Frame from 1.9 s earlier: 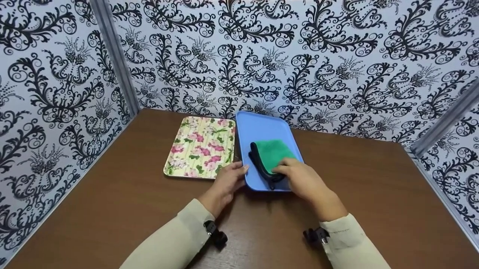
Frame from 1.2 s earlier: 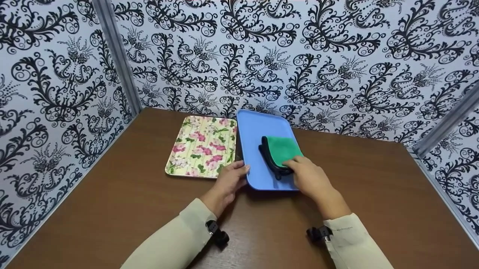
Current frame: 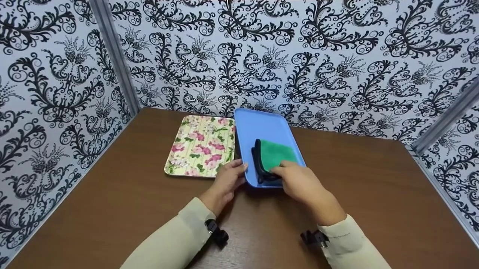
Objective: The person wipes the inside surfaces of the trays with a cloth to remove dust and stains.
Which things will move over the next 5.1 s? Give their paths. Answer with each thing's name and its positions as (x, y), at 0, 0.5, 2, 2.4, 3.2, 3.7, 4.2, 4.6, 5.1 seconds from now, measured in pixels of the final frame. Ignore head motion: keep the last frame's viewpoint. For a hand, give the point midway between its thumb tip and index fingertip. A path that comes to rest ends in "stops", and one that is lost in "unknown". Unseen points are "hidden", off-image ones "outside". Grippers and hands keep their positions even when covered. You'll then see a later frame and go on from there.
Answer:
folded green and black cloth: (274, 159) (266, 160) (278, 157) (282, 157) (281, 161) (273, 162) (265, 162) (265, 160) (262, 147)
right hand: (278, 177) (267, 177) (289, 173) (292, 172) (289, 176) (279, 179) (268, 180) (267, 177) (266, 164)

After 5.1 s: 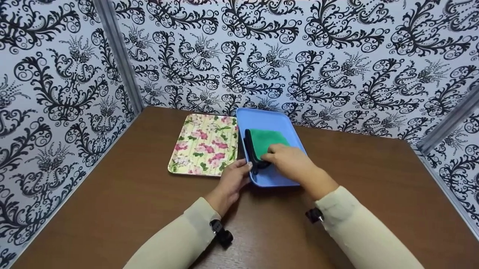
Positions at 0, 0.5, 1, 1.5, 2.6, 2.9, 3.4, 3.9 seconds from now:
folded green and black cloth: (266, 146) (262, 135) (261, 124) (264, 120) (286, 124) (294, 125) (298, 126) (287, 126)
right hand: (269, 163) (264, 150) (262, 141) (263, 133) (283, 137) (288, 139) (292, 139) (285, 141)

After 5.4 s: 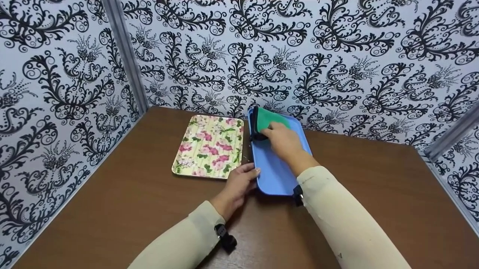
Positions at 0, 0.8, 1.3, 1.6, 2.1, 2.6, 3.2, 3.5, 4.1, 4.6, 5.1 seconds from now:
folded green and black cloth: (269, 123) (282, 124) (286, 125) (284, 125) (275, 127) (272, 132) (271, 138) (274, 139) (287, 134) (283, 135) (274, 137)
right hand: (268, 139) (282, 139) (287, 142) (285, 143) (277, 144) (276, 149) (277, 156) (284, 155) (295, 148) (286, 151) (278, 155)

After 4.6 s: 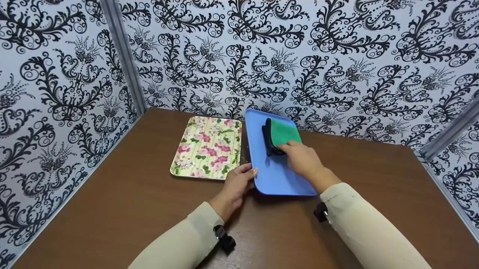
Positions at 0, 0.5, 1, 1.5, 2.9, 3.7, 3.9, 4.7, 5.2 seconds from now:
folded green and black cloth: (281, 136) (272, 138) (267, 141) (269, 146) (286, 145) (275, 149) (273, 151) (271, 154) (275, 153)
right hand: (284, 152) (276, 155) (272, 158) (277, 163) (292, 163) (279, 167) (278, 168) (279, 171) (285, 170)

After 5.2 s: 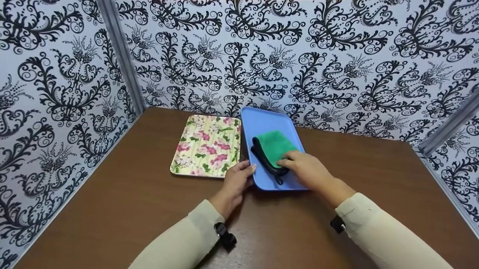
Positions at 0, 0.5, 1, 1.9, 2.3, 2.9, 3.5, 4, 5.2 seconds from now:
blue plastic tray: (274, 146) (274, 146) (276, 146) (277, 146) (277, 146) (277, 146) (278, 147) (289, 151) (298, 150)
folded green and black cloth: (275, 150) (282, 148) (293, 149) (325, 150) (353, 152) (364, 163) (366, 168) (367, 163) (372, 155)
left hand: (256, 166) (256, 166) (257, 165) (257, 165) (257, 166) (257, 166) (257, 166) (263, 166) (274, 160)
right hand: (284, 167) (293, 165) (303, 162) (340, 150) (366, 149) (385, 164) (382, 178) (387, 168) (397, 158)

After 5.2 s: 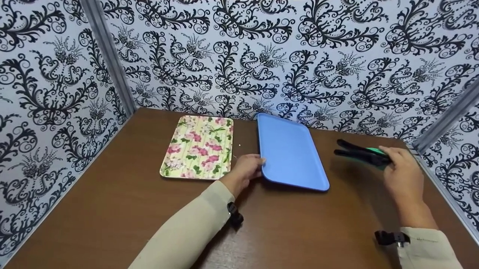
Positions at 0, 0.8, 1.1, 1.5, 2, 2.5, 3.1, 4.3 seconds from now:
left hand: (267, 161) (266, 166) (262, 169) (258, 168) (255, 159) (222, 136) (180, 140) (170, 164)

